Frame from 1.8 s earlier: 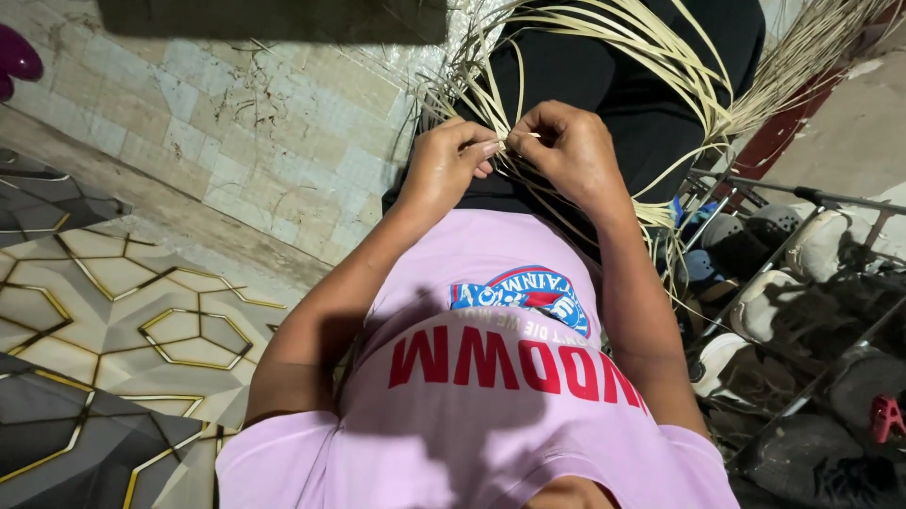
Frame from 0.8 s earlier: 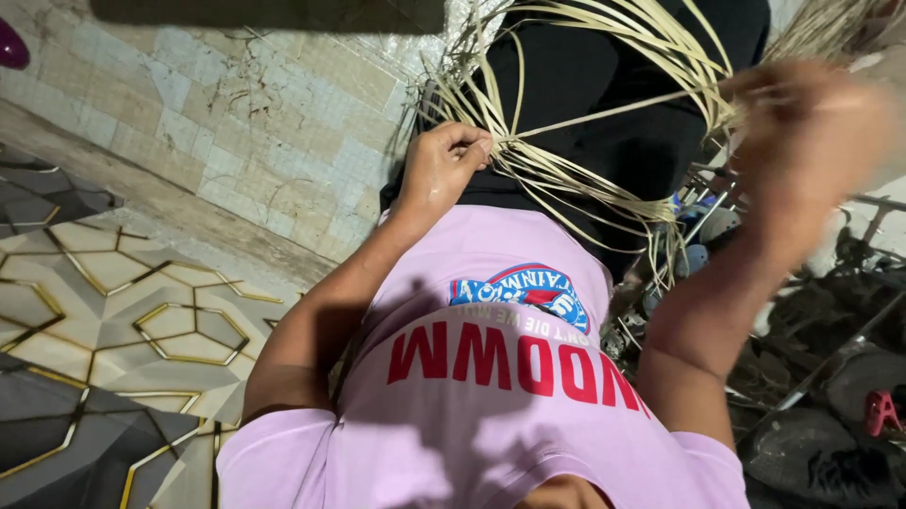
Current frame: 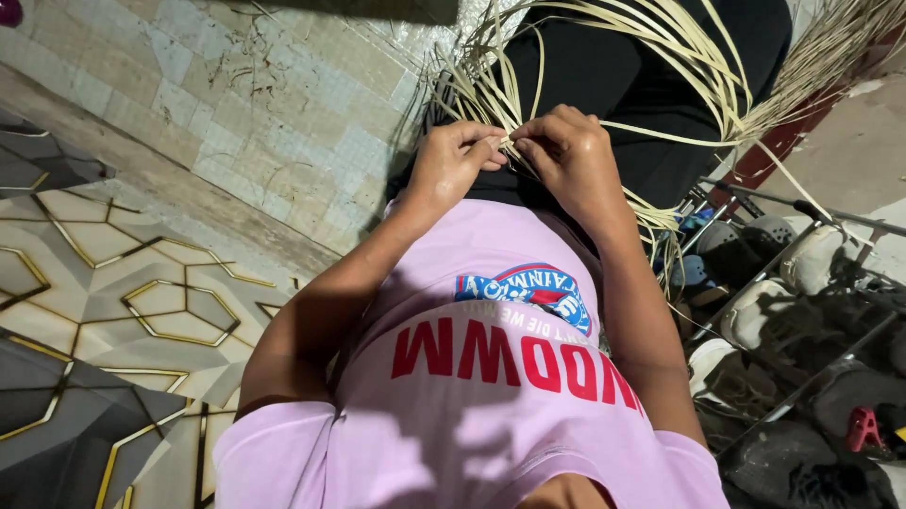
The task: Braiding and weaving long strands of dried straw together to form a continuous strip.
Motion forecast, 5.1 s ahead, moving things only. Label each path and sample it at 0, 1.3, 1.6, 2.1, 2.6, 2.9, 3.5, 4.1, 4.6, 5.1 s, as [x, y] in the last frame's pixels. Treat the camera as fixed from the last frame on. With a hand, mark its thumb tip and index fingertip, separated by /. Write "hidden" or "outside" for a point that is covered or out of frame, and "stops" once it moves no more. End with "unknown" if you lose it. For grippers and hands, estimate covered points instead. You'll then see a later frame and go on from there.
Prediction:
partly braided bunch of dried straw: [507, 144] [510, 142] [509, 141] [514, 144] [521, 147] [521, 145] [517, 150] [524, 147] stops
left hand: [488, 146]/[504, 136] [503, 150]/[502, 144] [503, 151]/[504, 145] [501, 149]/[510, 144] [504, 147]/[508, 142] [506, 147]/[509, 144] [504, 156]/[508, 151] [509, 154]/[512, 148] [512, 148]/[515, 143] [515, 146]/[516, 145]
right hand: [519, 145]/[519, 141] [514, 129]/[521, 128] [508, 124]/[516, 118] [525, 168]/[533, 170] [532, 164]/[547, 159] [529, 163]/[538, 157] [535, 136]/[539, 138] [552, 136]/[547, 120] [525, 158]/[541, 162] [528, 165]/[545, 168]

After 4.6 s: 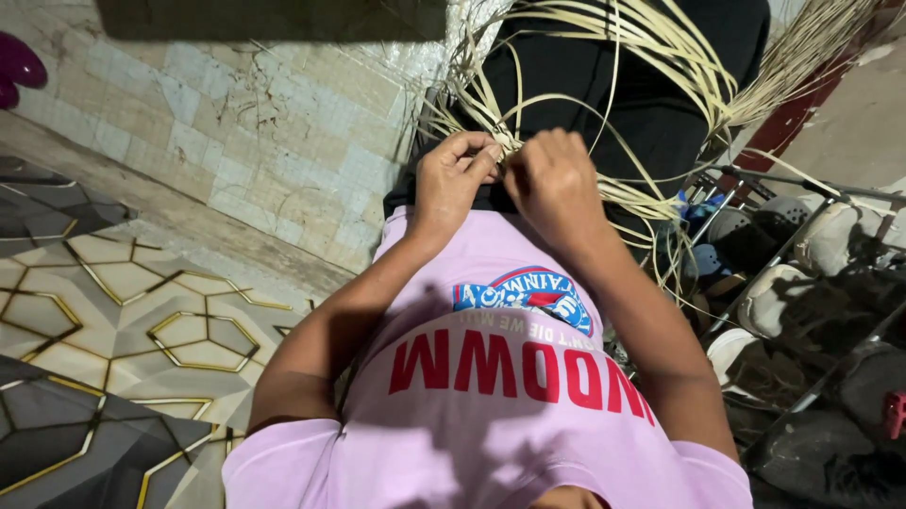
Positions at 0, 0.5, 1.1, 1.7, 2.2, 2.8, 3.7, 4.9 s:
partly braided bunch of dried straw: [505, 146] [509, 146] [511, 139] [511, 151] [507, 142] [507, 125] [528, 129] [508, 128]
left hand: [494, 152]/[497, 146] [496, 150]/[498, 149] [513, 148]/[502, 140] outside [498, 150]/[483, 145] [499, 126]/[491, 133] [513, 135]/[511, 142] [497, 139]/[493, 127]
right hand: [506, 161]/[521, 163] [508, 167]/[525, 169] [509, 175]/[524, 164] [519, 175]/[524, 167] [513, 168]/[524, 165] [588, 203]/[589, 186] [521, 180]/[551, 101] [538, 153]/[523, 131]

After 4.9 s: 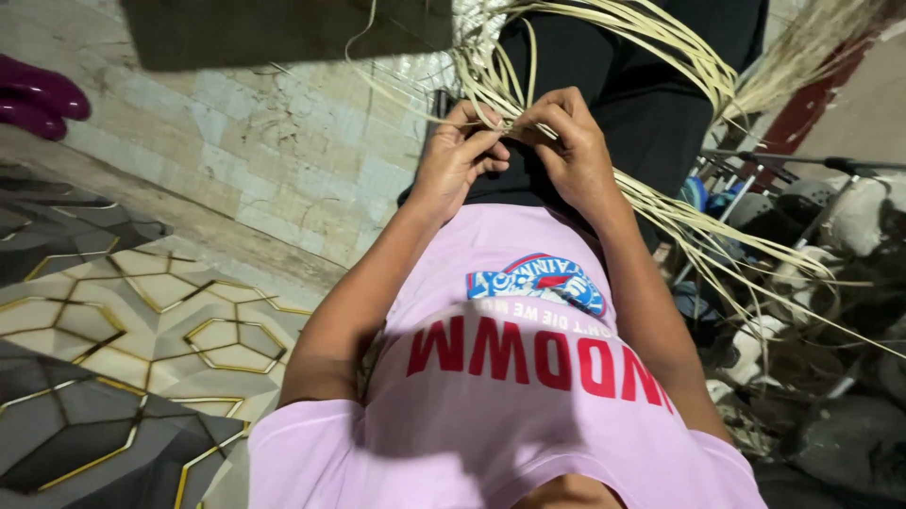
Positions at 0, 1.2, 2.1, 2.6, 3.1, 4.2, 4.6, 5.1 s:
left hand: [497, 136]/[492, 125] [487, 138]/[478, 135] [492, 143]/[491, 139] [488, 148]/[493, 135] [495, 143]/[495, 139] [492, 147]/[495, 142] [495, 140]/[494, 133] [475, 73]/[474, 72]
right hand: [537, 147]/[520, 126] [523, 142]/[506, 126] [506, 139]/[516, 128] [497, 151]/[503, 147] [517, 164]/[533, 162] [557, 100]/[539, 55] [518, 143]/[523, 147] [506, 153]/[520, 154]

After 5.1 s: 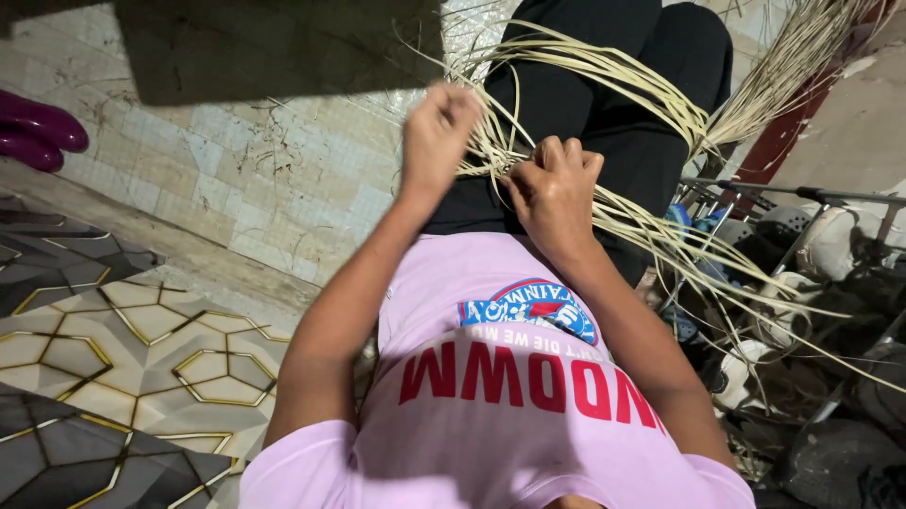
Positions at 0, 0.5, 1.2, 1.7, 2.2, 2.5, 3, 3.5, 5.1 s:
partly braided bunch of dried straw: [500, 161] [502, 160] [488, 161] [478, 164] [493, 186] stops
single long straw strand: hidden hidden hidden hidden hidden hidden [612, 85] [636, 82] [766, 239]
left hand: [474, 103]/[473, 102] [342, 19]/[364, 21] [485, 165]/[484, 161] [475, 170]/[473, 179] [492, 194]/[485, 188] [491, 189]/[468, 185] [571, 108]/[578, 29] [563, 109]/[559, 26] [705, 175]/[733, 116]
right hand: [504, 177]/[517, 178] [507, 176]/[517, 176] [499, 177]/[508, 127] [727, 272]/[726, 270] [660, 255]/[673, 221] [670, 93]/[666, 93] [624, 97]/[630, 94] [654, 90]/[659, 93] outside

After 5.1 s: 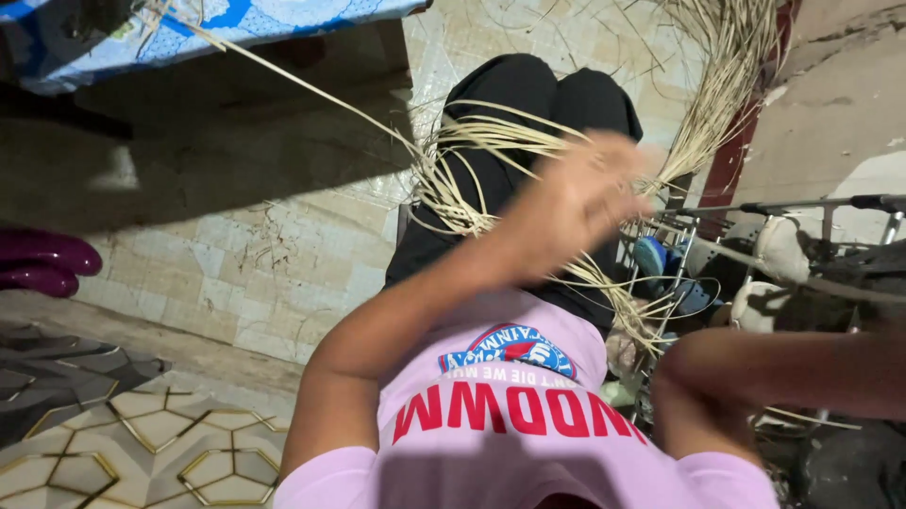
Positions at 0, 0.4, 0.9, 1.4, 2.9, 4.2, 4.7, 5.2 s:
single long straw strand: [708, 247] [622, 266] [371, 289] hidden [452, 179] [569, 224] [532, 201] [433, 206]
left hand: [641, 202]/[654, 151] [610, 283]/[617, 283] [114, 233]/[67, 304] [381, 196]/[380, 174] [147, 182]/[160, 184] [558, 239]/[565, 247] [507, 207]/[525, 219] [77, 276]/[122, 219]
right hand: [849, 267]/[855, 246] [617, 279]/[617, 218] [577, 302]/[564, 290] unknown

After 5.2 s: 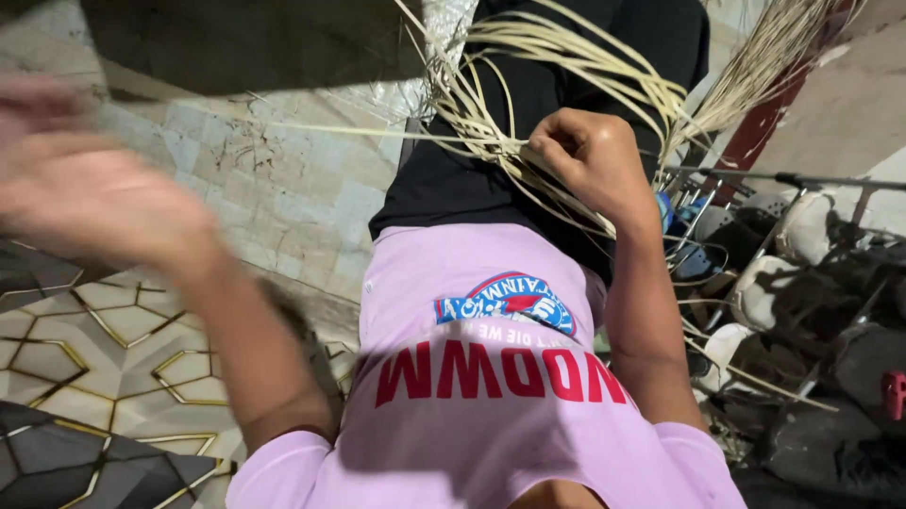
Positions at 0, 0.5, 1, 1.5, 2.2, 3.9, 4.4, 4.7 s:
partly braided bunch of dried straw: [510, 148] [494, 150] [495, 151] [492, 152] [490, 157] [497, 166] [493, 167] [487, 153]
single long straw strand: [446, 139] [497, 149] [496, 151] hidden hidden hidden hidden hidden
left hand: outside/[40, 108] [482, 153]/[480, 148] [482, 156]/[491, 151] [486, 163]/[487, 164] [476, 163]/[484, 161] [481, 173]/[485, 172] [481, 170]/[485, 172] [481, 160]/[483, 156]
right hand: [541, 145]/[541, 146] [508, 153]/[512, 152] [509, 154]/[511, 153] [506, 157]/[510, 155] [496, 182]/[501, 179] [505, 175]/[517, 176] [568, 191]/[571, 192] [807, 202]/[825, 192]

